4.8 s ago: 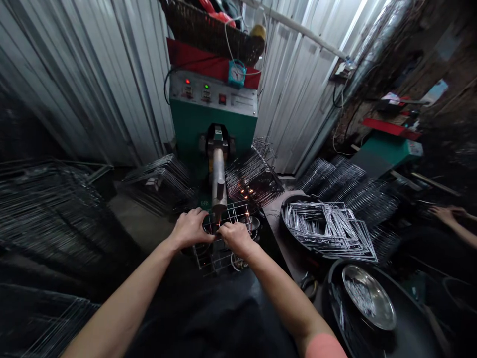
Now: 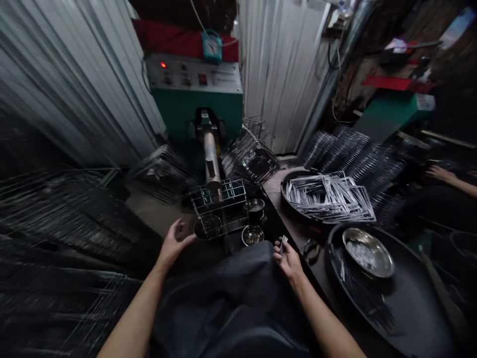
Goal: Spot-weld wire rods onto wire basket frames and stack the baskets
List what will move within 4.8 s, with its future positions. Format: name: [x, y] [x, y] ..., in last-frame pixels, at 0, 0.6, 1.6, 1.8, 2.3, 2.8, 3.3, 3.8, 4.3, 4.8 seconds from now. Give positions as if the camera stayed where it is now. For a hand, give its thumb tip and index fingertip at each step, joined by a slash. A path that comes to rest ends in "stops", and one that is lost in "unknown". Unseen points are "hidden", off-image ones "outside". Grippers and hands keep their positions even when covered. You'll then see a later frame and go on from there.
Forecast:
wire basket frame: [219, 209] [217, 208] [192, 249] [194, 245] [188, 235] [190, 233] [193, 227] [198, 225] [199, 220] [199, 216]
bunch of short metal rods: [283, 245] [280, 243] [225, 234] [226, 237] [220, 232] [219, 222] [221, 212] [248, 242] [256, 252] [259, 295]
left hand: [194, 235]/[181, 220] [202, 213]/[192, 198] [212, 245]/[213, 216] [212, 241]/[214, 214] [207, 236]/[211, 210] [208, 227]/[210, 204] [208, 216]/[209, 196] [209, 213]/[210, 193] [211, 206]/[209, 189] [197, 213]/[194, 199]
right hand: [281, 239]/[281, 239] [274, 244]/[275, 242] [221, 236]/[216, 237] [223, 245]/[217, 237] [218, 237]/[212, 234] [219, 226]/[214, 226] [217, 214]/[214, 215] [242, 245]/[241, 242] [251, 247]/[249, 254] [253, 290]/[251, 290]

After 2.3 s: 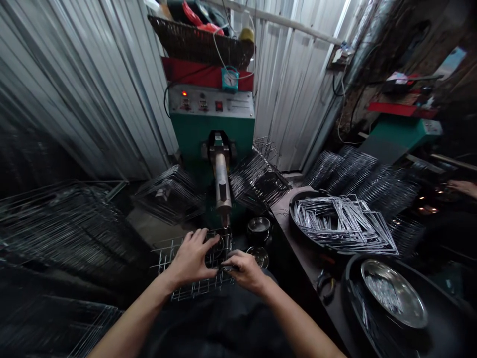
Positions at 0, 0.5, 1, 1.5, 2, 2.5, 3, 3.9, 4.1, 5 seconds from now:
wire basket frame: [192, 266] [194, 263] [198, 254] [203, 251] [204, 245] [204, 240] stops
bunch of short metal rods: [227, 265] [228, 252] [229, 239] [257, 275] [265, 287] [269, 347] outside outside outside [349, 338]
left hand: [212, 268]/[219, 236] [214, 257]/[218, 230] [215, 243]/[218, 220] [216, 239]/[218, 216] [218, 231]/[217, 212] [205, 241]/[203, 225] [210, 341]/[214, 319] outside/[209, 348] outside unknown
right hand: [226, 270]/[219, 267] [227, 256]/[222, 257] [225, 241]/[221, 242] [249, 278]/[248, 274] [260, 281]/[257, 288] [263, 340]/[259, 338] [252, 339]/[249, 352] outside [268, 351]/outside [340, 324]/[334, 318]

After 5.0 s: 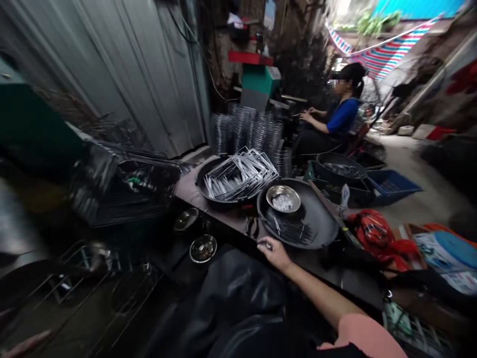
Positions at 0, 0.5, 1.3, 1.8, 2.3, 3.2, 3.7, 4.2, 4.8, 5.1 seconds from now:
wire basket frame: [93, 298] [93, 312] [120, 303] [143, 287] [142, 288] [141, 282] [141, 281] [134, 281] [138, 278] [135, 281]
bunch of short metal rods: [266, 246] [278, 227] [227, 258] [139, 288] [131, 300] [125, 293] [121, 301] [116, 294] [109, 285] [105, 286]
right hand: [259, 243]/[256, 242] [279, 230]/[279, 231] [222, 256]/[220, 256] [150, 290]/[143, 288] [142, 301]/[143, 300] [133, 296]/[127, 300] [131, 298]/[129, 300] [121, 285]/[120, 290] [118, 286]/[117, 287] [115, 286]/[116, 287]

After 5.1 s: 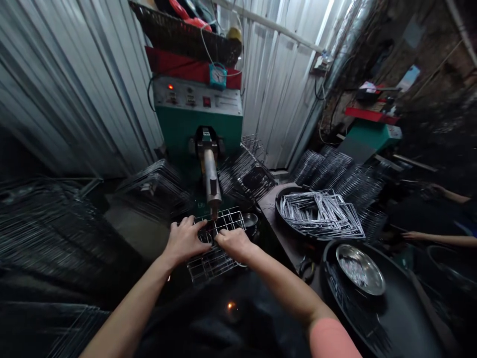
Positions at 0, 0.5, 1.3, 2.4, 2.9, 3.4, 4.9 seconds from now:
wire basket frame: [216, 245] [216, 239] [214, 230] [216, 233] [212, 234] [206, 232] [181, 262]
bunch of short metal rods: [218, 237] [217, 230] [225, 214] [277, 279] [276, 280] [288, 285] [223, 250]
left hand: [207, 243]/[206, 221] [207, 237]/[206, 217] [210, 224]/[203, 207] [208, 233]/[202, 208] [199, 239]/[179, 215] [194, 245]/[179, 227] [209, 260]/[210, 230]
right hand: [222, 241]/[220, 241] [221, 234]/[219, 235] [225, 217]/[223, 217] [274, 267]/[272, 265] [272, 277]/[270, 273] [286, 277]/[286, 275] [220, 260]/[214, 253]

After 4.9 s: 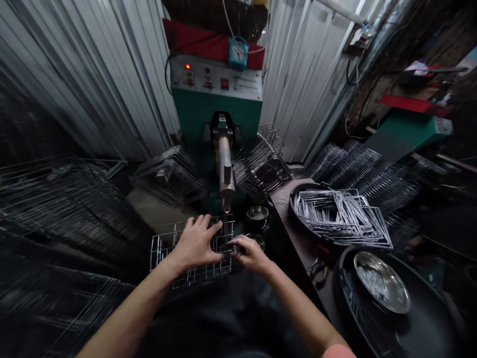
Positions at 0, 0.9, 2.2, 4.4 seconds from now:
wire basket frame: [191, 253] [195, 247] [203, 228] [211, 253]
bunch of short metal rods: [233, 246] [230, 235] [255, 265] [373, 311]
left hand: [218, 253]/[221, 223] [215, 241]/[217, 214] [220, 221]/[219, 198] [198, 262]/[197, 231]
right hand: [229, 255]/[224, 247] [227, 239]/[222, 239] [252, 262]/[248, 260] [374, 315]/[373, 307]

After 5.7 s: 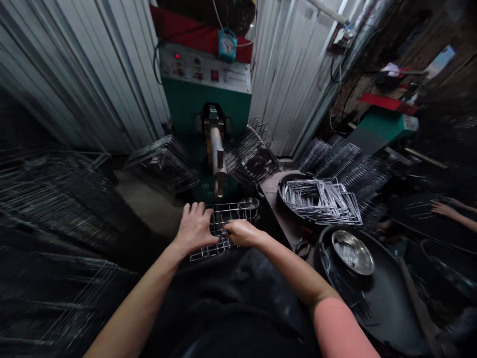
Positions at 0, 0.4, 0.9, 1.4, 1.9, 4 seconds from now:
wire basket frame: [222, 231] [221, 226] [223, 222] [220, 217] [219, 214] [221, 201]
bunch of short metal rods: [225, 232] [223, 230] [222, 229] [219, 218] [219, 212] hidden
left hand: [215, 236]/[212, 212] [215, 231]/[212, 207] [213, 228]/[212, 204] [211, 220]/[210, 198] [211, 213]/[211, 193] [207, 173]/[205, 167]
right hand: [224, 235]/[222, 236] [228, 231]/[221, 229] [228, 230]/[221, 228] [224, 221]/[219, 220] [223, 214]/[219, 214] [243, 178]/[242, 179]

